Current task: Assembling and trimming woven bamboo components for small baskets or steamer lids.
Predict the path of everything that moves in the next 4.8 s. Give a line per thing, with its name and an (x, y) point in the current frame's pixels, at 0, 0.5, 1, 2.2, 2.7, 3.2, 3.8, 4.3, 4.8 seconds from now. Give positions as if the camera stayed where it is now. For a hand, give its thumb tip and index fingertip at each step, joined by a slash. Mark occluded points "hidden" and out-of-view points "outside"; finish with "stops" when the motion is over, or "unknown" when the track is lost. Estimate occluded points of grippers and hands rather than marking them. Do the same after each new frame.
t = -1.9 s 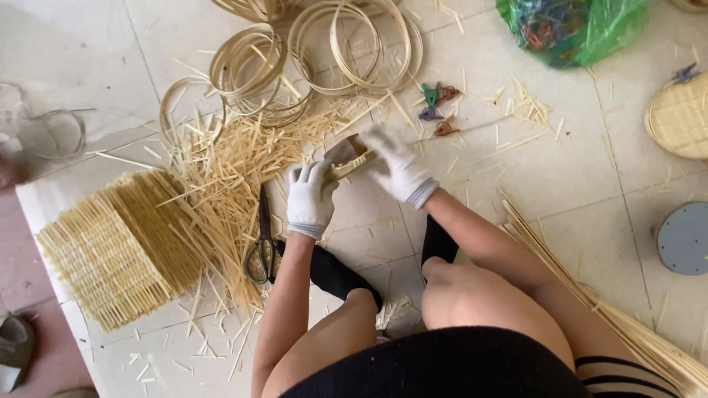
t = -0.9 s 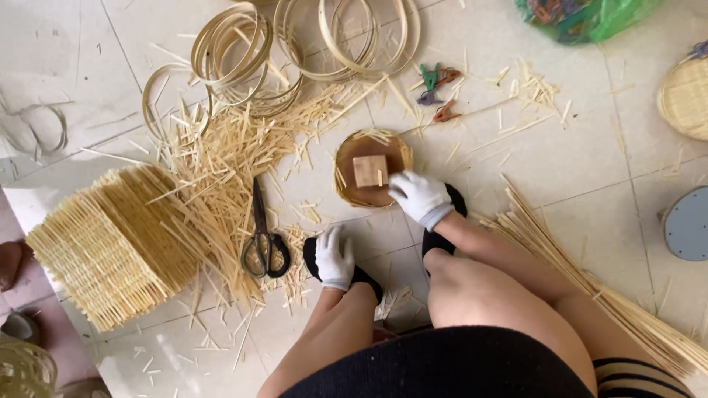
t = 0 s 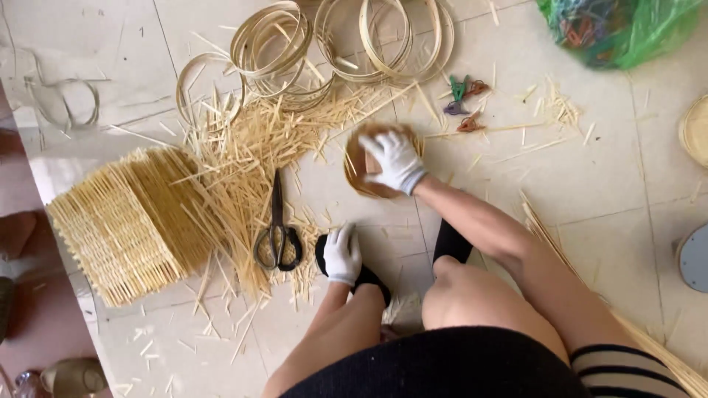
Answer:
round woven bamboo tray: (374, 164) (376, 163) (369, 162) (381, 162) (388, 163) (391, 158) (390, 158) (378, 173) (384, 171)
black scissors: (278, 226) (278, 226) (271, 221) (341, 222) (340, 225) (344, 219) stops
left hand: (354, 234)/(353, 225) (354, 232)/(352, 223) (279, 252)/(257, 241) (346, 229)/(340, 228) (349, 234)/(343, 233) (349, 229)/(344, 225) (349, 232)/(337, 229) (349, 228)/(346, 221) (352, 230)/(347, 221)
right hand: (363, 181)/(364, 137) (362, 182)/(364, 133) (407, 173)/(396, 172) (389, 179)/(392, 115) (401, 172)/(389, 133) (396, 170)/(396, 117) (396, 172)/(391, 125) (387, 183)/(377, 130) (395, 176)/(392, 138)

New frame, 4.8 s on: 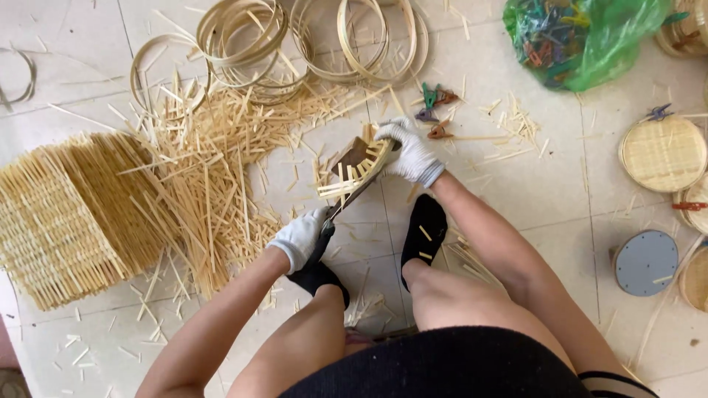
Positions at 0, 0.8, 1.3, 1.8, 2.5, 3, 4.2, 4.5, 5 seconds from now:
round woven bamboo tray: (365, 170) (375, 162) (375, 164) (372, 164) (365, 173) (365, 178) (370, 181) (388, 181) (373, 176)
wooden disc mold with block handle: (354, 160) (357, 161) (360, 156) (355, 159) (358, 157) (358, 164) (361, 168) (381, 174) (372, 174)
black scissors: (334, 212) (344, 214) (342, 217) (350, 211) (357, 198) (361, 199) (354, 214) (319, 232) (273, 181)
left hand: (330, 228)/(324, 218) (316, 248)/(311, 239) (324, 243)/(314, 238) (322, 239)/(319, 224) (328, 231)/(322, 221) (325, 234)/(321, 225) (330, 253)/(315, 252) (293, 274)/(285, 262) (247, 211)/(230, 211)
right hand: (376, 176)/(376, 138) (377, 182)/(376, 121) (375, 187)/(375, 132) (372, 184)/(368, 137) (365, 189)/(368, 133) (373, 182)/(378, 154) (372, 193)/(380, 154) (409, 169)/(411, 137) (399, 178)/(398, 156)

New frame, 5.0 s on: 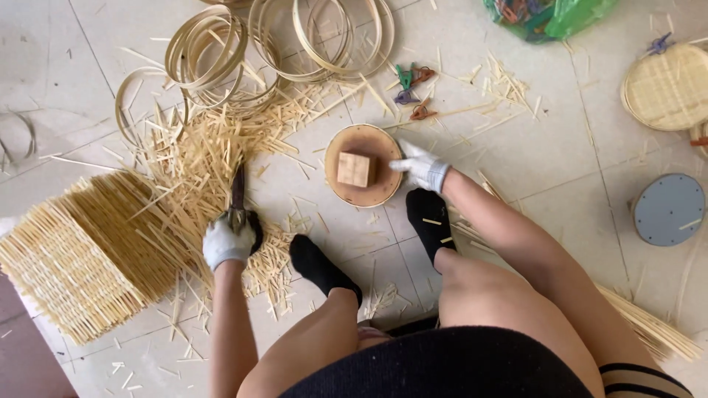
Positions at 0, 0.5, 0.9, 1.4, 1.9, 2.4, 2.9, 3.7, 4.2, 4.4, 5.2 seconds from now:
round woven bamboo tray: (364, 167) (362, 191) (362, 200) (359, 203) (359, 206) (371, 210) (357, 205) (356, 208) (358, 209) (359, 197) (358, 208)
wooden disc mold with block handle: (362, 166) (362, 194) (361, 203) (360, 206) (360, 203) (338, 185) (217, 200) stops
black scissors: (238, 210) (231, 248) stops
left hand: (246, 227)/(231, 229) (329, 170)/(335, 167) (335, 170)/(337, 177) (334, 172)/(342, 177) (374, 217)/(382, 177) (357, 195)/(353, 175) (301, 192)/(304, 185) (323, 186)/(320, 184) (326, 181)/(324, 179) (319, 181)/(317, 179) (322, 182)/(320, 183)
right hand: (390, 165)/(386, 142) (374, 160)/(374, 164) (370, 165)/(372, 168) (369, 164)/(366, 169) (372, 168)/(374, 165) (375, 164)/(374, 163) (349, 170)/(350, 166) (370, 178)/(379, 179) (356, 167)/(355, 161) (377, 167)/(383, 165) (367, 177)/(372, 172)

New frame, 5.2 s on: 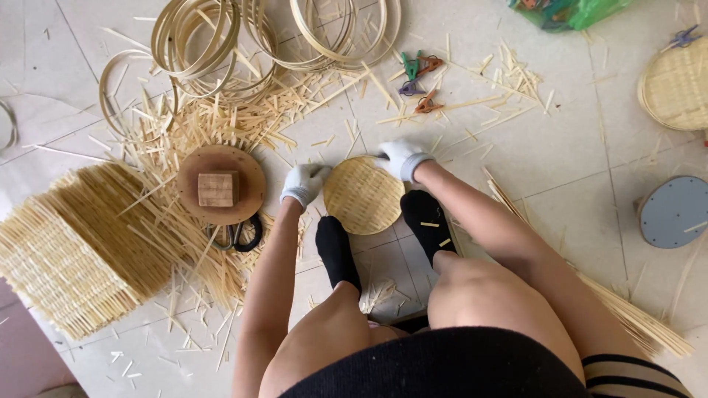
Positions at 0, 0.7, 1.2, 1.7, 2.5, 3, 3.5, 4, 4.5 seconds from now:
long thin bamboo strip: hidden hidden hidden hidden (490, 132) (445, 113) (441, 111) (441, 114) (442, 119)
left hand: (328, 167)/(325, 168) (324, 169)/(324, 166) (334, 169)/(330, 168) (333, 189)/(326, 187) (334, 186)/(331, 179) (333, 186)/(330, 174) (333, 191)/(331, 171) (335, 192)/(333, 172) (344, 180)/(341, 164)
right hand: (374, 162)/(379, 157) (386, 165)/(389, 161) (352, 156)/(354, 154) (519, 168)/(526, 168) (494, 147)/(493, 139) (378, 150)/(377, 150) (370, 154)/(371, 154) stops

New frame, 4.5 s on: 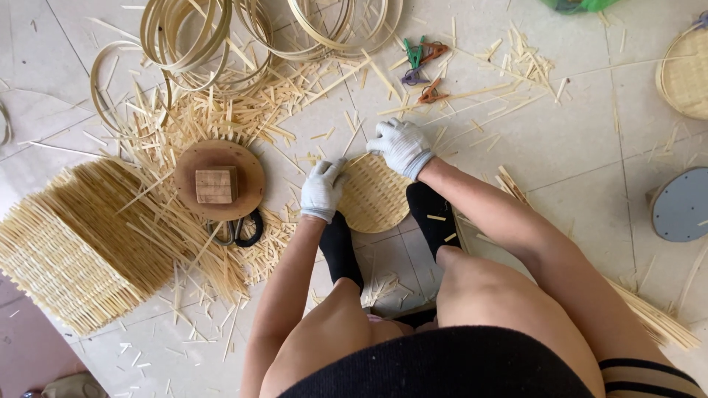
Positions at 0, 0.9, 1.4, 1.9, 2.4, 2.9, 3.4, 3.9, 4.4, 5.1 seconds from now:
round woven bamboo tray: (373, 193) (371, 198) (372, 198) (372, 197) (373, 196) (370, 197) (367, 180) (379, 181) (380, 187) (375, 195)
orange-brown spring clip: (430, 94) (430, 94) (430, 94) (430, 94) (425, 99) (371, 160) (338, 146) (345, 194) (354, 220) (353, 231)
long thin bamboo strip: (448, 113) (436, 167) (433, 187) (418, 184) (416, 180) (432, 171) (384, 140) (378, 145) (372, 150) (368, 150)
left hand: (346, 177)/(343, 161) (345, 170)/(346, 166) (345, 173)/(348, 163) (349, 170)/(348, 165) (350, 170)/(349, 165) (349, 169)/(349, 162) (333, 168)/(326, 166) (350, 172)/(347, 168) (347, 189)/(341, 183) (353, 166)/(359, 155)
right hand: (374, 152)/(374, 152) (372, 162)/(375, 156) (375, 159)/(373, 154) (436, 111)/(435, 82) (430, 116)/(428, 93) (384, 158)/(369, 147) (394, 157)/(391, 142) (364, 146)/(363, 140) (391, 151)/(388, 138) (380, 160)/(376, 155)

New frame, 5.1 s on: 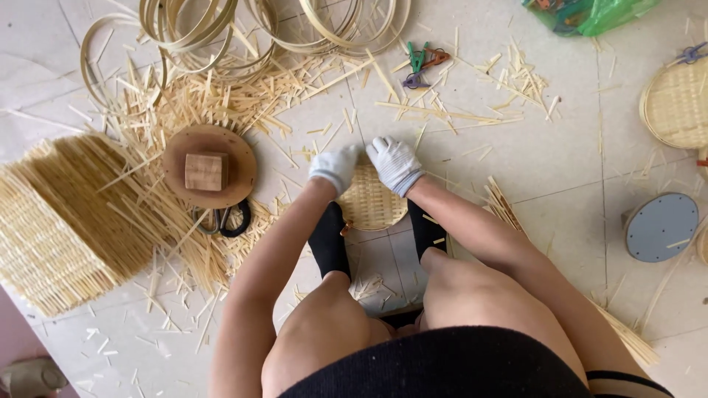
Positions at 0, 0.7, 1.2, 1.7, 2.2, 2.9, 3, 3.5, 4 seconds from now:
orange-brown spring clip: (345, 227) (394, 218) (390, 219) (403, 177) hidden hidden hidden hidden hidden
left hand: (351, 161)/(357, 151) (332, 192)/(327, 153) (341, 158)/(341, 148) (329, 173)/(324, 170) (333, 190)/(338, 154) (342, 171)/(338, 168) (340, 174)/(335, 172) (334, 184)/(344, 153) (347, 169)/(348, 159)
right hand: (378, 157)/(374, 152) (382, 153)/(379, 140) (384, 151)/(376, 143) (375, 139)/(382, 136) (381, 146)/(377, 140) (369, 154)/(371, 149) (365, 153)/(366, 148) (361, 156)/(363, 152) (365, 150)/(367, 153)

